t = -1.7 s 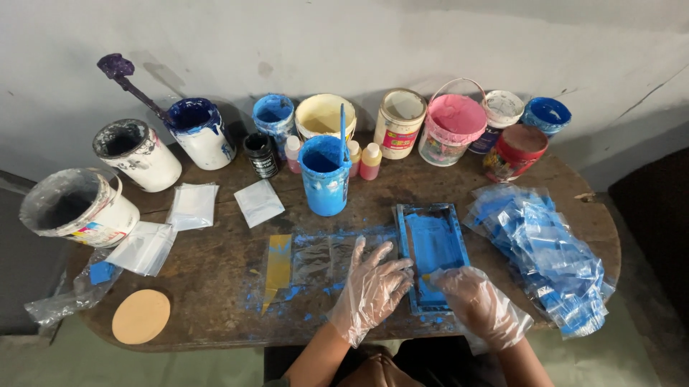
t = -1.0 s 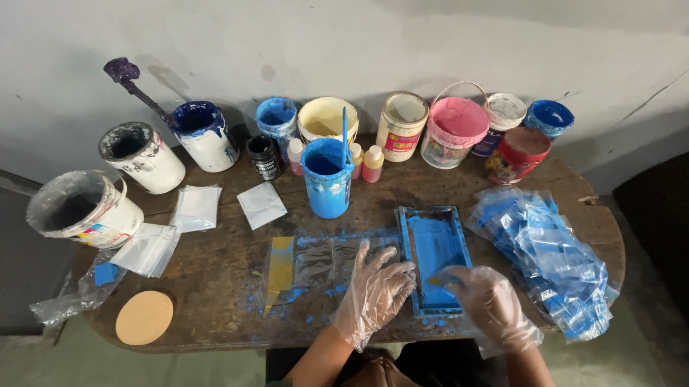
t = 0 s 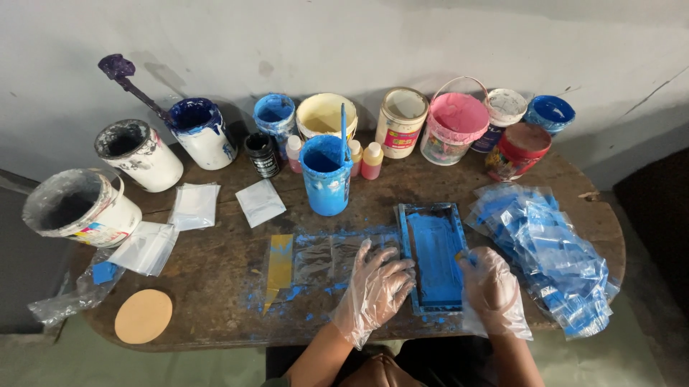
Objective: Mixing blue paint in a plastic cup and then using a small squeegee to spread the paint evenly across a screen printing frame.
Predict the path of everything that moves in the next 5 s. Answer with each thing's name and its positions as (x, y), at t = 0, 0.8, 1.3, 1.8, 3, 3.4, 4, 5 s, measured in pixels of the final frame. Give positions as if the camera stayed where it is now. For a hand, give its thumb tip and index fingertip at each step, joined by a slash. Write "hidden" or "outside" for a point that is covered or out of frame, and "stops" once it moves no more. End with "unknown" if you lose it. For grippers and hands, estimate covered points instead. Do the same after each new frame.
blue screen printing frame: (434, 257) (434, 257) (438, 257) (436, 255) (454, 244) (474, 236) (410, 254) (402, 259)
left hand: (411, 281)/(407, 280) (407, 279)/(410, 264) (321, 229)/(298, 195) (320, 235)/(291, 206) stops
right hand: (463, 258)/(467, 258) (489, 275)/(482, 269) (483, 297)/(471, 291) (437, 312)/(432, 299) (485, 297)/(481, 293) (498, 292)/(486, 289) (415, 317)/(401, 303) (405, 319)/(391, 302)

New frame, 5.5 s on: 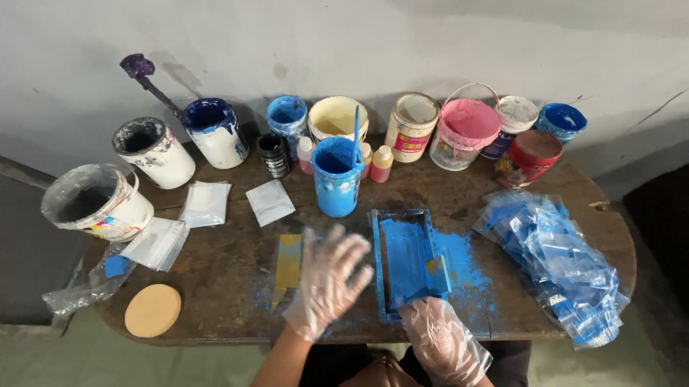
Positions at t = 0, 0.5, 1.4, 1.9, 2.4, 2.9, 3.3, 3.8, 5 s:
small yellow and blue squeegee: (437, 274) (437, 274) (414, 226) (410, 231) (415, 240) (418, 247) (417, 248) (416, 251) (409, 232)
left hand: (368, 267)/(363, 241) (387, 285)/(384, 261) (384, 285)/(381, 263) stops
right hand: (411, 319)/(400, 308) (422, 318)/(425, 296) (430, 227)/(427, 218) (426, 218)/(423, 237) (434, 231)/(422, 235) (437, 240)/(423, 235) (445, 242)/(422, 239) (434, 245)/(425, 239) (427, 251)/(416, 240)

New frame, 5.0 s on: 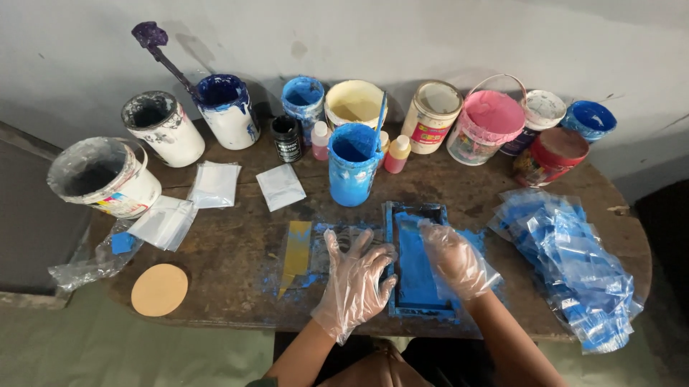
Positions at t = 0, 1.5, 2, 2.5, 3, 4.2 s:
small yellow and blue squeegee: (424, 226) (424, 287) (439, 268) (410, 271) stops
left hand: (394, 276)/(391, 257) (391, 277)/(393, 256) (392, 281)/(398, 257) (392, 279)/(396, 256) (340, 241)/(319, 209) (331, 231)/(302, 196)
right hand: (440, 245)/(430, 234) (455, 303)/(429, 289) (450, 269)/(449, 272) (481, 301)/(491, 281) (421, 318)/(410, 307) (443, 305)/(432, 313)

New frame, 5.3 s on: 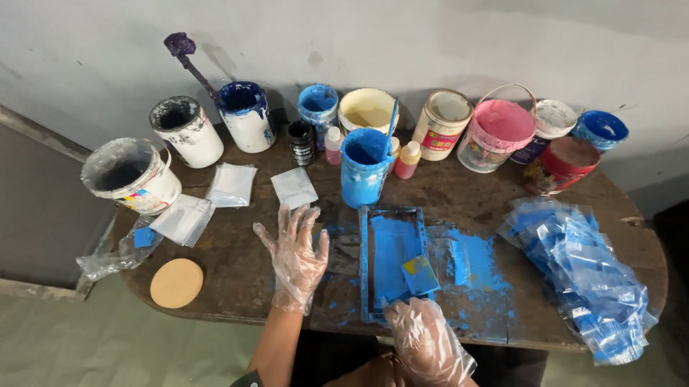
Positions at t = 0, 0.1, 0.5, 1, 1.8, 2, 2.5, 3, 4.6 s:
small yellow and blue squeegee: (420, 275) (420, 275) (420, 275) (420, 275) (412, 271) (409, 264) (401, 225) (396, 235) (412, 269)
left hand: (323, 229)/(318, 213) (322, 230)/(318, 213) (324, 231)/(321, 214) (342, 239)/(341, 221) (360, 260)/(360, 244) (361, 260)/(360, 244) (360, 262)/(358, 246) (359, 263)/(357, 246) (361, 260)/(362, 239)
right hand: (402, 324)/(391, 312) (409, 332)/(407, 312) (395, 312)/(384, 308) (387, 307)/(385, 314) (430, 279)/(419, 262) (423, 267)/(419, 253) (402, 236)/(400, 226) (408, 247)/(403, 240) (450, 271)/(434, 262)

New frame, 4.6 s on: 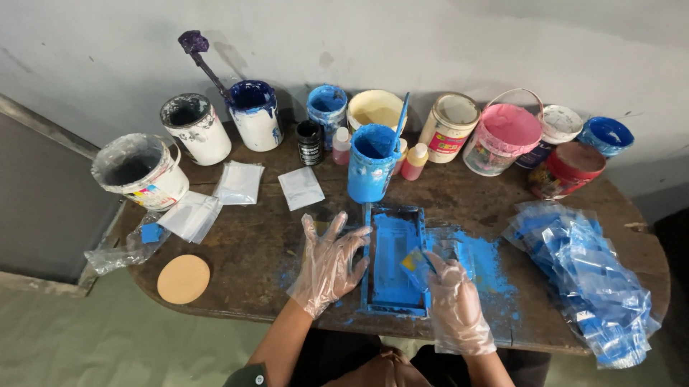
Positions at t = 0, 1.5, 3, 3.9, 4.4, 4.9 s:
blue screen printing frame: (395, 259) (396, 258) (412, 259) (359, 252) stops
small yellow and blue squeegee: (417, 268) (431, 274) (431, 274) (431, 274) (431, 274) (382, 261)
left hand: (366, 258)/(368, 237) (315, 244)/(316, 233) (324, 249)/(330, 239) (330, 254)/(334, 241) (327, 254)/(331, 246) (326, 256)/(330, 248)
right hand: (453, 271)/(438, 262) (399, 306)/(392, 292) (408, 321)/(403, 301) (359, 309)/(348, 295) (357, 304)/(349, 288) (380, 269)/(379, 247)

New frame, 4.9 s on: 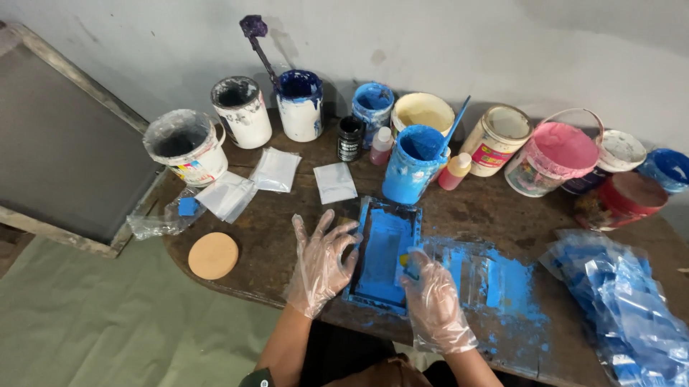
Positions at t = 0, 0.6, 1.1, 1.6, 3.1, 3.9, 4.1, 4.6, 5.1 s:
blue screen printing frame: (385, 254) (385, 254) (385, 254) (385, 254) (385, 254) (383, 256) (383, 255) (378, 254) (360, 251)
small yellow and blue squeegee: (409, 266) (391, 219) (384, 234) (376, 263) (419, 281) stops
clear plastic bag strip: (463, 272) (463, 272) (463, 272) (463, 272) (463, 272) (458, 268) (460, 269) (447, 274) (448, 274)
left hand: (352, 251)/(357, 244) (354, 252)/(358, 244) (353, 251)/(357, 243) (347, 253)/(357, 240) (353, 247)/(359, 245) (362, 250)/(349, 234) (359, 250)/(349, 238) (348, 246)/(343, 236) (331, 242)/(326, 232)
right hand: (405, 273)/(406, 251) (397, 237)/(403, 231) (400, 257)/(396, 257) (404, 269)/(394, 265) (444, 293)/(420, 289) (515, 277)/(512, 272) (513, 285)/(515, 270) (509, 277)/(504, 277) (507, 276)/(503, 276)

